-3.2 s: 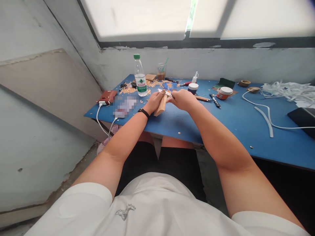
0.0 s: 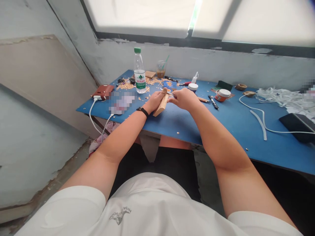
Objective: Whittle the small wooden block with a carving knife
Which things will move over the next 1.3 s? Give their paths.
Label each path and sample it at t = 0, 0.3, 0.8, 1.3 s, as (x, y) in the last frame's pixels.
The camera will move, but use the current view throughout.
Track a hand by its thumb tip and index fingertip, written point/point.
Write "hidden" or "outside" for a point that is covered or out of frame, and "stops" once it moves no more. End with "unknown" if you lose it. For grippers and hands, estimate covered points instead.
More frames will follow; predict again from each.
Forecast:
left hand: (172, 86)/(164, 99) (170, 89)/(166, 98) (168, 92)/(164, 98) unknown

